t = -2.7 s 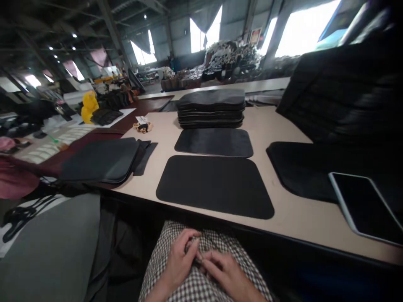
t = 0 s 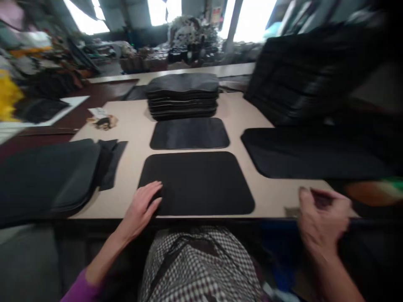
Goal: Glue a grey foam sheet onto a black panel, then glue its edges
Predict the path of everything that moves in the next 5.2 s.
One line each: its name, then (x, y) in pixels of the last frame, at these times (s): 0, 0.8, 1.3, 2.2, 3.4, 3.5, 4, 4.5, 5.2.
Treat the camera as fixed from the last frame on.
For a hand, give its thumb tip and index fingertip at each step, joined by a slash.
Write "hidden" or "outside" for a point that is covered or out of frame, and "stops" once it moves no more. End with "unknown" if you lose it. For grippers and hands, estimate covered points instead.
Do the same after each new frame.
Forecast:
amber glue bottle with green nozzle: (372, 193) (395, 195) (312, 191) (173, 185) (159, 165) (160, 161) (189, 155) (244, 158) (272, 172)
left hand: (161, 201)/(165, 187) (209, 229)/(221, 216) (207, 224)/(211, 210) (185, 212)/(184, 196) (189, 215)/(181, 191) (189, 215)/(181, 191) (189, 215)/(182, 191) (187, 213)/(183, 192) (185, 212)/(183, 191)
right hand: (315, 193)/(330, 197) (368, 191)/outside unknown

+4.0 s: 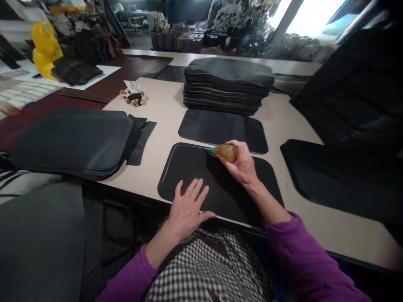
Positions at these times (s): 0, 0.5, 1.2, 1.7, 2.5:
amber glue bottle with green nozzle: (226, 153) (294, 171) (333, 198) (376, 264) (321, 276)
left hand: (215, 214)/(209, 188) (211, 210)/(209, 188) (209, 209)/(208, 187) (208, 209)/(208, 187) (204, 199)/(205, 188)
right hand: (219, 157)/(226, 144) (280, 172)/(296, 160) (311, 197)/(333, 185) (352, 258)/(378, 248) (309, 274)/(328, 262)

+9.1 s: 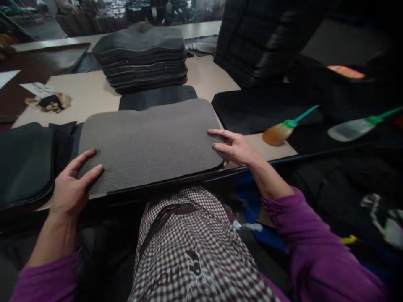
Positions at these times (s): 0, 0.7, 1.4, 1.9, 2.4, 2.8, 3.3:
grey foam sheet: (152, 147) (162, 152) (166, 151) (173, 154) stops
left hand: (105, 165)/(96, 153) (124, 166)/(117, 154) (127, 167)/(121, 154) (120, 166)/(120, 157) (122, 168)/(123, 159) (119, 168)/(116, 157) (169, 151)/(170, 135)
right hand: (214, 146)/(209, 134) (216, 151)/(212, 142) (216, 153)/(212, 144) (216, 157)/(210, 153) stops

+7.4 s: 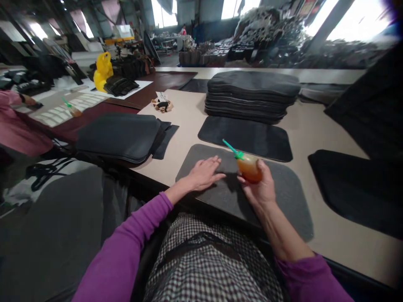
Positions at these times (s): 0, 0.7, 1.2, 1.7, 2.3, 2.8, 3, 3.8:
amber glue bottle with green nozzle: (249, 168) (255, 166) (212, 171) (220, 153) (218, 150) (217, 146) stops
left hand: (224, 176)/(220, 160) (220, 177)/(212, 159) (225, 194)/(218, 174) (225, 193)/(219, 174) (225, 194)/(220, 174) (228, 185)/(221, 166) stops
right hand: (259, 161)/(251, 161) (255, 166)/(258, 158) (206, 173)/(214, 161) (213, 154)/(223, 146) (214, 156)/(221, 143) (213, 149)/(219, 138) (211, 152)/(216, 140) (213, 150)/(217, 138)

